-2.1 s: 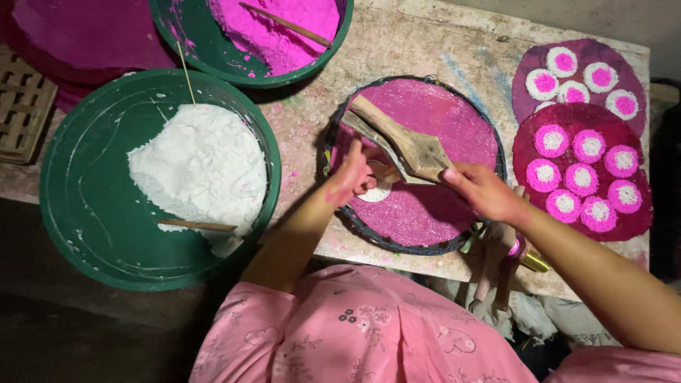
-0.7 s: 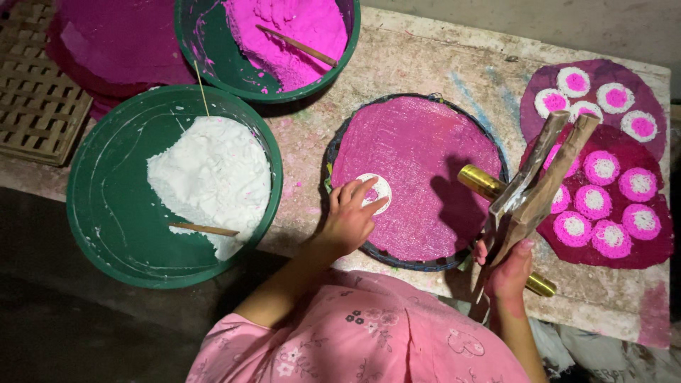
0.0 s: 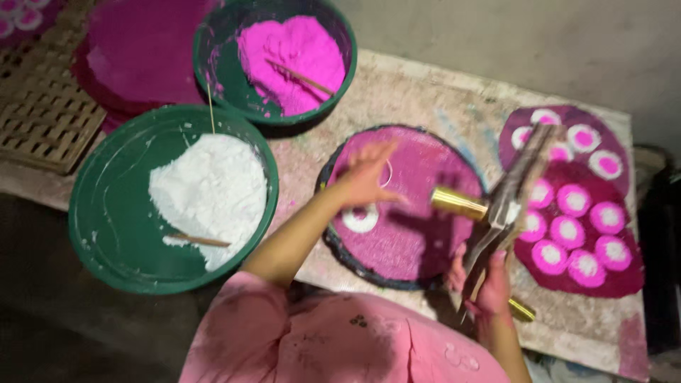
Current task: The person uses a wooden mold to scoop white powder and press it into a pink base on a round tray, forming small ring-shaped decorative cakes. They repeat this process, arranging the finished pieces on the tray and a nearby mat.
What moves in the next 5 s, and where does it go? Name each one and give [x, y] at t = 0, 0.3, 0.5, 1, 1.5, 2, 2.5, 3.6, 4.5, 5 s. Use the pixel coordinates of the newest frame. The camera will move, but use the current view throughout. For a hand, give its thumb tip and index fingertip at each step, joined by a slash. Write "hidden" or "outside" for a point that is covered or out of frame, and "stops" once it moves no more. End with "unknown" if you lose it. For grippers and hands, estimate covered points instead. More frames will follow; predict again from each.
wooden dough press with brass nozzle: [504, 215] [437, 198] [378, 192] [210, 282] [163, 246] [173, 198] [120, 214] [126, 208] [163, 198] [141, 198]
flat wooden spatula with white dough residue: [199, 240] [199, 240] [199, 240] [199, 240] [199, 240] [199, 240] hidden [201, 207] [131, 198] [144, 196]
left hand: [404, 205]/[403, 138] [379, 279]/[407, 168] [298, 303]/[296, 190] [207, 295]/[217, 265] [149, 257]/[158, 234] [190, 223]/[207, 233] [140, 217]/[118, 206] [147, 210]/[101, 184] [176, 211]/[164, 190] [158, 212]/[126, 172]
right hand: [505, 252]/[462, 253] [453, 235]/[440, 276] [414, 213]/[383, 257] [234, 291]/[210, 243] [226, 251]/[232, 239] [184, 154]/[153, 130] [210, 224]/[210, 219] [224, 199]/[219, 201] [157, 191]/[139, 182] [175, 197]/[164, 181]

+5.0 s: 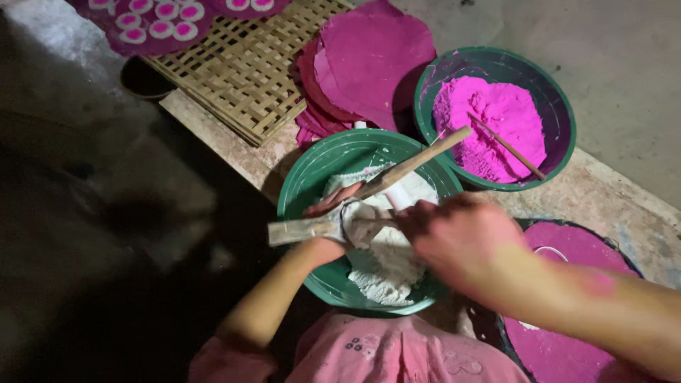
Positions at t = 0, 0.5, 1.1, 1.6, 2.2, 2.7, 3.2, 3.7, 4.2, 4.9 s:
wooden dough press with brass nozzle: [356, 213] [327, 192] [341, 178] [355, 184] outside [608, 369] outside outside outside [607, 328]
round woven tray with pink liner: [575, 309] [575, 309] [575, 309] [575, 309] [575, 309] [620, 336] [575, 319] [597, 318] stops
thin white guide ring: [549, 266] [549, 266] [549, 266] [549, 266] [549, 266] [549, 266] [549, 266] [549, 266] [524, 305] [552, 307]
flat wooden spatula with white dough residue: [381, 221] [383, 197] [386, 214] [374, 275] stops
left hand: [365, 232]/[355, 185] [349, 209]/[339, 179] [360, 200]/[346, 166] [354, 214]/[364, 218] outside/[521, 347] [549, 356]/[575, 322] [513, 255]/[514, 239] [508, 326]/[496, 279] [527, 338]/[530, 326] [546, 250]/[561, 234]
right hand: [436, 246]/[425, 223] [426, 223]/[434, 212] [394, 222]/[388, 196] [424, 245]/[427, 196] outside outside outside outside outside [661, 361]/[612, 381]

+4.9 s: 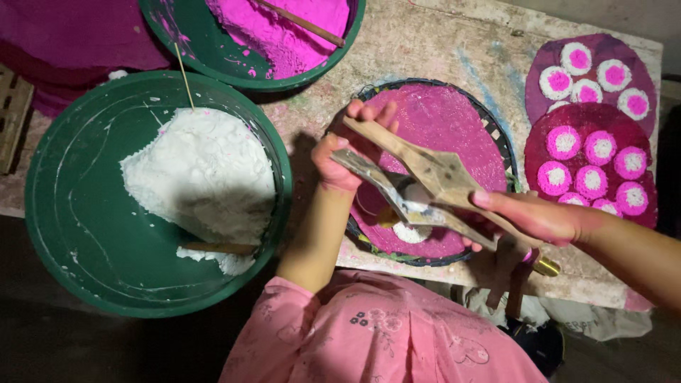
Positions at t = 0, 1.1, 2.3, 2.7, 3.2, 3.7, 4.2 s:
wooden dough press with brass nozzle: [428, 189] [394, 168] [567, 207] [548, 266] [591, 244] [591, 254] [576, 244]
round woven tray with pink liner: [431, 172] [431, 172] [431, 172] [422, 178] [452, 148] [444, 157] [444, 157]
thin white guide ring: [375, 199] [375, 199] [386, 170] [397, 126] [397, 126] [394, 160] [403, 179]
left hand: [341, 144]/[354, 115] [311, 105]/[323, 109] [378, 198]/[364, 135] [354, 240]/[349, 213] [409, 208]/[402, 181] [389, 202]/[388, 178] [399, 204]/[402, 197]
right hand: [479, 195]/[458, 226] [419, 191]/[409, 182] [620, 261]/[534, 228] [547, 303]/[526, 257] [583, 288]/[550, 231] [580, 298]/[555, 243] [568, 293]/[536, 249]

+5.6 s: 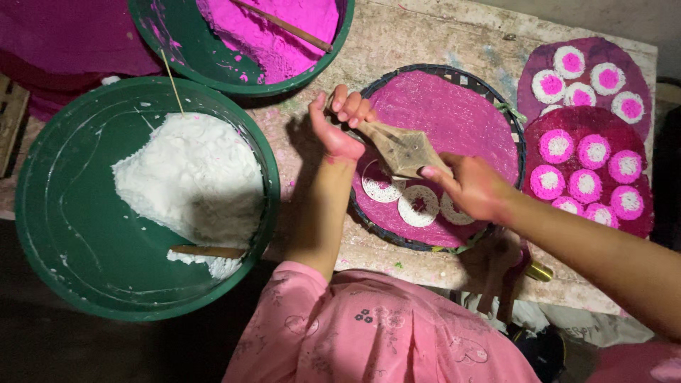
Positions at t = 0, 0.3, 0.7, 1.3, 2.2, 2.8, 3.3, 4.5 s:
wooden dough press with brass nozzle: [404, 152] [390, 165] [496, 167] [519, 195] [241, 342] [107, 252] [107, 236] [15, 234]
thin white guide ring: [383, 180] [383, 180] [384, 181] [393, 127] [385, 129] stops
flat wooden spatula with white dough residue: [208, 252] [208, 252] [208, 252] [208, 252] [208, 252] [208, 252] [194, 252] [206, 189]
left hand: [322, 92]/[335, 110] [313, 106]/[326, 123] [391, 193]/[380, 139] [441, 175]/[431, 75] [172, 355]/[215, 321] [66, 292]/[127, 260] [143, 262]/[126, 244] [58, 259]/[71, 249]
right hand: [425, 170]/[431, 164] [415, 181]/[415, 182] [535, 200]/[504, 217] [523, 246]/[502, 242] outside/[327, 339] [160, 185]/[118, 180] [216, 253]/[207, 230] [211, 203]/[190, 194]

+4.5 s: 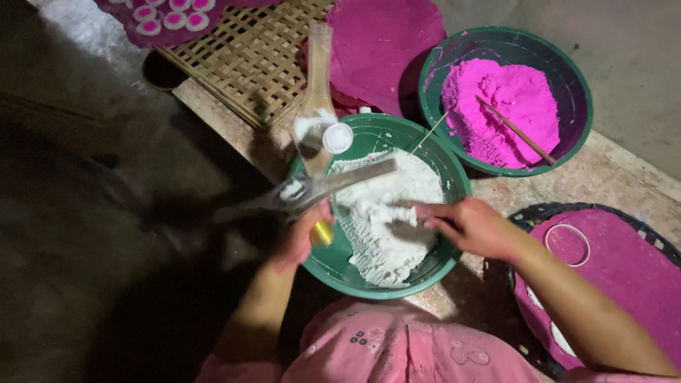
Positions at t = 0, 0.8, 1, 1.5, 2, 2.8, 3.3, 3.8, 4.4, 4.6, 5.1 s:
wooden dough press with brass nozzle: [311, 176] [321, 190] [328, 188] [346, 173] [479, 313] outside outside outside [626, 352] [629, 328] [584, 298]
round woven tray with pink liner: [604, 293] [604, 293] [604, 293] [604, 293] [604, 293] [604, 293] [602, 312] [610, 302] stops
thin white guide ring: [567, 246] [567, 246] [567, 246] [567, 246] [567, 246] [599, 254] [552, 275] [543, 300] [591, 302] stops
flat wooden spatula with white dough residue: [415, 213] [379, 206] [368, 192] [362, 223] [357, 248] stops
left hand: [322, 205]/[325, 203] [342, 205]/[321, 169] [343, 201]/[304, 160] [352, 207]/[359, 196] [452, 324]/[468, 296] [612, 287]/[639, 247] [514, 283]/[507, 251] [529, 323]/[540, 318] [580, 243]/[628, 240] [565, 227]/[579, 225] [517, 207]/[529, 216]
right hand: [432, 226]/[417, 211] [436, 238]/[416, 209] [392, 223]/[383, 194] [405, 226]/[401, 183] [553, 362]/[560, 355] outside/[636, 379] outside outside outside [680, 372]/outside [618, 336]/[588, 352]

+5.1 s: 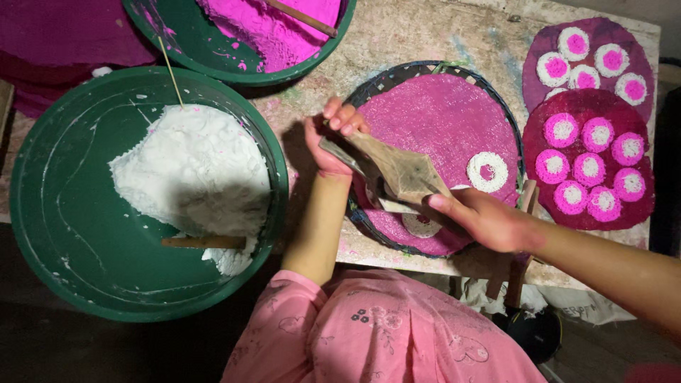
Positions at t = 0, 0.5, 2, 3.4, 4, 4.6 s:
wooden dough press with brass nozzle: [404, 176] [412, 159] [572, 192] [548, 187] [521, 190] [412, 162]
thin white guide ring: [390, 193] [390, 193] [390, 193] [381, 157] [399, 178] [393, 181]
left hand: [310, 115]/[326, 118] [333, 92]/[342, 99] [352, 149]/[344, 117] [377, 194]/[371, 176] [399, 200]/[397, 175] [311, 96]/[337, 113]
right hand: [436, 200]/[432, 215] [433, 189]/[446, 198] [620, 245]/[545, 221] [591, 238]/[513, 218] [562, 235]/[495, 229] [442, 179]/[446, 195]

